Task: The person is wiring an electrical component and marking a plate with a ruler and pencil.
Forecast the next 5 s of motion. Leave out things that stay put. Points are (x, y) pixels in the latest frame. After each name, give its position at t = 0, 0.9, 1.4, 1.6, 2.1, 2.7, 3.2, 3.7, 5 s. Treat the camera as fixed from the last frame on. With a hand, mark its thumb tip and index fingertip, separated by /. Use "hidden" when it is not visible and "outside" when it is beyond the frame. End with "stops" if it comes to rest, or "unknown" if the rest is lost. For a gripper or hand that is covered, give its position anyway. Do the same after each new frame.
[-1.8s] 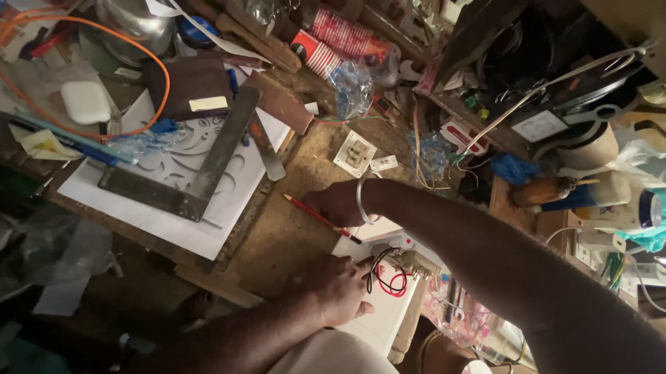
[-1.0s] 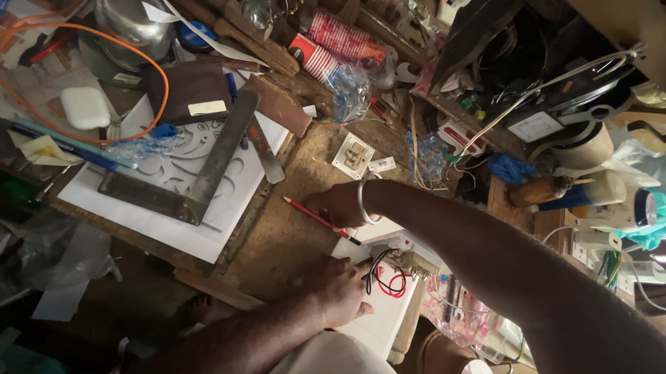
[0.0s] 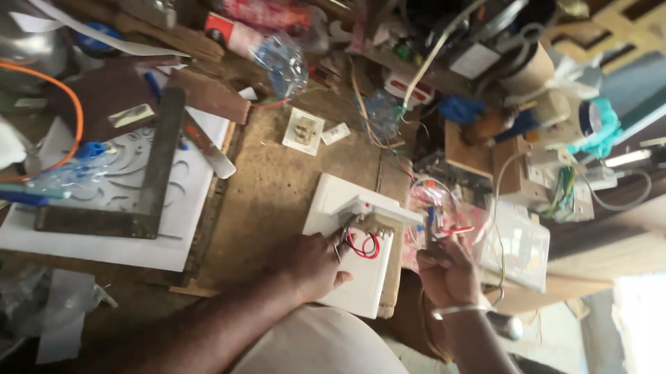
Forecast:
red pencil: (451, 232) (417, 247) (473, 160) (381, 121) (284, 186) (286, 190) (287, 192) (456, 123) (431, 250)
switch and socket panel with red and black wires: (373, 218) (374, 219) (374, 220) (373, 216) (379, 213) (379, 208) (380, 209) (382, 212) (387, 220)
left hand: (349, 279)/(346, 233) (342, 282)/(339, 242) (347, 281)/(344, 241) (347, 278)/(343, 237) (353, 272)/(344, 236) (353, 270)/(328, 252) (353, 271)/(328, 253) (353, 274)/(332, 252) (355, 280)/(357, 239)
right hand: (447, 238)/(451, 231) (403, 242)/(400, 245) (464, 169)/(470, 148) (370, 146)/(376, 120) (297, 188)/(274, 178) (300, 193)/(285, 186) (303, 196)/(288, 188) (451, 131)/(458, 104) (417, 248)/(416, 248)

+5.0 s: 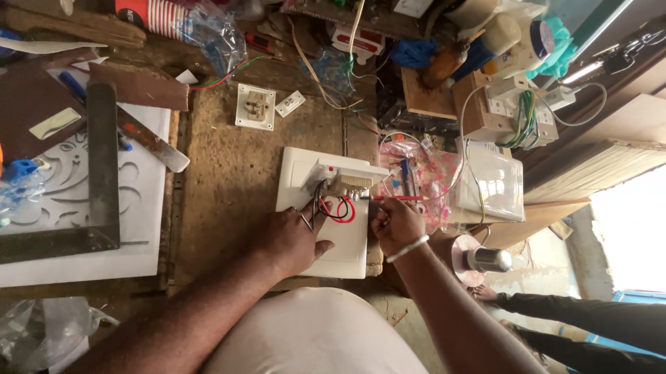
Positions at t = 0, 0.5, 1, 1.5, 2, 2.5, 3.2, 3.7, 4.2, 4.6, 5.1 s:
red pencil: (401, 198) (412, 209) (401, 216) (391, 224) (385, 221) (383, 222) (383, 225) (390, 222) (371, 256) (342, 246) (322, 235)
left hand: (328, 245)/(323, 205) (329, 244)/(325, 203) (326, 246)/(321, 205) (326, 245)/(324, 204) (326, 244)/(324, 202) (325, 244)/(324, 202) (325, 244)/(325, 202) (324, 245)/(322, 204) (326, 246)/(323, 203) (319, 247)/(307, 225) (316, 239)/(308, 235)
right hand: (387, 201)/(386, 201) (412, 222)/(405, 213) (401, 210)/(392, 208) (368, 213)/(364, 208) (358, 208)/(359, 205) (357, 208)/(358, 205) (357, 208)/(358, 207) (362, 210)/(364, 208) (353, 245)/(355, 238) (322, 232)/(324, 225) (313, 231)/(311, 216)

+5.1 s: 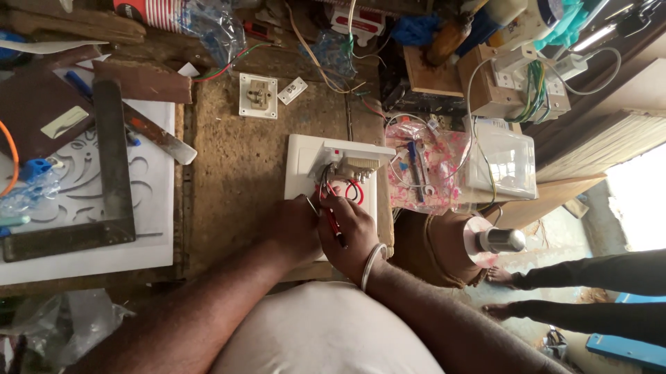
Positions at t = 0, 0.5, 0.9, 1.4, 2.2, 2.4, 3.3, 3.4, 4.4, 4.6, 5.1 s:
red pencil: (333, 220) (332, 219) (333, 219) (335, 216) (370, 240) (440, 204) (412, 167) (366, 192) (345, 210) stops
switch and socket panel with red and black wires: (353, 164) (350, 164) (351, 162) (350, 162) (349, 161) (349, 163) (325, 167) (281, 198) (166, 157) stops
metal try square ruler: (115, 171) (115, 171) (115, 171) (115, 171) (115, 171) (115, 171) (115, 171) (115, 171) (115, 171) (93, 163) (7, 149)
left hand: (327, 225)/(319, 222) (325, 226)/(318, 220) (323, 224)/(317, 222) (322, 222)/(316, 224) (339, 235)/(327, 193) (338, 233)/(328, 186) (287, 215)/(281, 194) (260, 223)/(273, 201) (64, 257)/(38, 218) (57, 251)/(29, 214) (62, 267)/(29, 244)
right hand: (324, 217)/(321, 202) (324, 218)/(323, 202) (326, 219)/(324, 201) (326, 215)/(324, 202) (363, 230)/(358, 224) (424, 209)/(419, 187) (379, 161)/(367, 157) (340, 181)/(322, 181) (319, 262)/(323, 208) stops

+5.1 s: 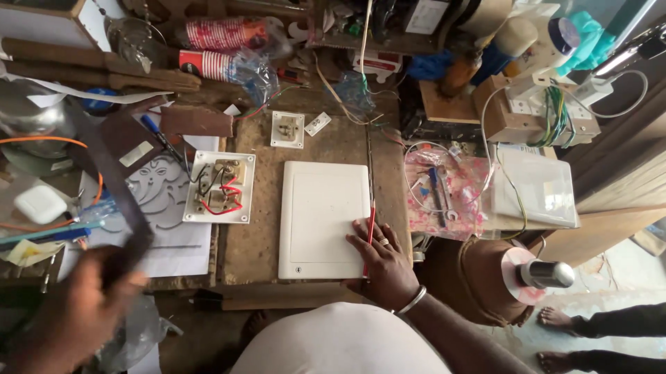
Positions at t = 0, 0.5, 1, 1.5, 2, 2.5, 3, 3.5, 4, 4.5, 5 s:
red pencil: (370, 237) (370, 242) (375, 244) (376, 248) (393, 260) (381, 276) (379, 256) (371, 242) (373, 236) (370, 165) (392, 202)
metal try square ruler: (112, 182) (308, 240) (342, 238) (351, 240) (343, 235) (340, 237) (340, 237) (339, 237) (339, 236) (321, 222) (289, 201)
left hand: (138, 275)/(117, 255) (278, 305)/(294, 276) (321, 307)/(334, 262) (327, 303)/(339, 264) (324, 300)/(339, 256) (326, 300)/(340, 255) (324, 296)/(340, 256) (318, 301)/(339, 254) (322, 298)/(339, 255) (305, 295)/(311, 251) (283, 263)/(293, 235)
right hand: (343, 285)/(352, 235) (345, 290)/(353, 238) (351, 293)/(359, 246) (352, 292)/(359, 246) (393, 275)/(380, 246) (379, 280)/(372, 270) (370, 255)/(366, 251) (364, 243)/(363, 243) (366, 236)/(366, 239) (359, 177)/(358, 159) (383, 204)/(382, 196)

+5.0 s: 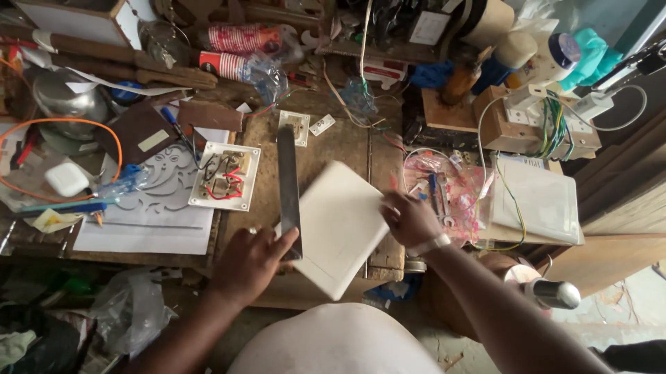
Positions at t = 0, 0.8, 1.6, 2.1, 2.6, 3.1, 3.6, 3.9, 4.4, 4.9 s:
red pencil: (393, 208) (395, 254) (372, 263) (372, 263) (374, 261) (383, 276) (379, 280) (370, 212) (373, 212) (365, 170)
metal try square ruler: (289, 193) (270, 164) (327, 234) (338, 231) (339, 232) (339, 231) (338, 232) (337, 232) (338, 234) (314, 223)
left hand: (283, 255)/(294, 229) (289, 232)/(286, 196) (304, 296)/(323, 266) (325, 292)/(338, 263) (325, 287)/(338, 262) (325, 290)/(339, 262) (325, 290)/(343, 259) (323, 294)/(337, 262) (319, 295)/(339, 262) (293, 289)/(313, 248)
right hand: (384, 209)/(384, 202) (377, 275)/(384, 243) (357, 285)/(359, 256) (361, 284)/(360, 256) (362, 285)/(361, 256) (373, 277)/(369, 265) (366, 274)/(358, 261) (361, 210)/(357, 201) (362, 209)/(358, 202) (352, 187)/(357, 161)

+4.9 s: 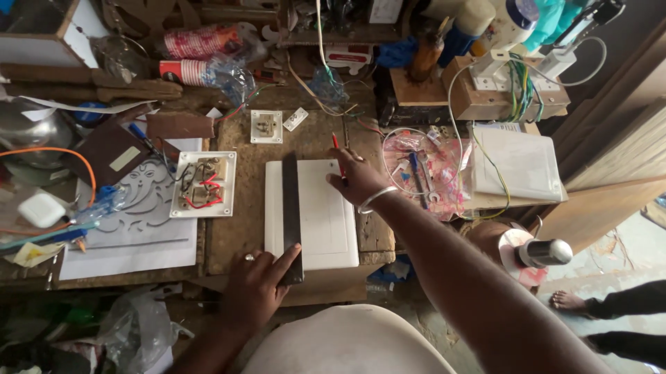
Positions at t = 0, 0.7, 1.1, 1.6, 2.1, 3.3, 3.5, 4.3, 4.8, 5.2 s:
red pencil: (339, 158) (378, 240) (369, 242) (368, 241) (369, 241) (362, 226) (366, 225) (371, 182) (356, 193) (362, 240)
switch and socket panel with red and black wires: (203, 184) (203, 184) (203, 184) (203, 184) (203, 184) (240, 183) (270, 192) (284, 193) (244, 178) (228, 175)
white plastic cover plate: (310, 215) (313, 230) (315, 228) (315, 222) (315, 222) (315, 222) (315, 222) (315, 222) (307, 215) (320, 196)
metal try square ruler: (291, 218) (248, 161) (126, 185) (153, 225) (155, 201) stops
left hand: (286, 287)/(297, 243) (248, 231)/(260, 197) (182, 259)/(155, 225) (160, 294)/(159, 253) (191, 221)/(168, 190) (227, 203)/(221, 183) (253, 214)/(250, 189) (269, 205)/(267, 183) (224, 191)/(220, 171) (209, 191)/(204, 172)
right hand: (329, 178)/(330, 151) (360, 265)/(368, 236) (351, 270)/(358, 238) (350, 269)/(357, 237) (351, 269)/(359, 238) (350, 257)/(354, 226) (352, 249)/(355, 223) (359, 185)/(354, 176) (372, 240)/(338, 189) (357, 256)/(354, 239)

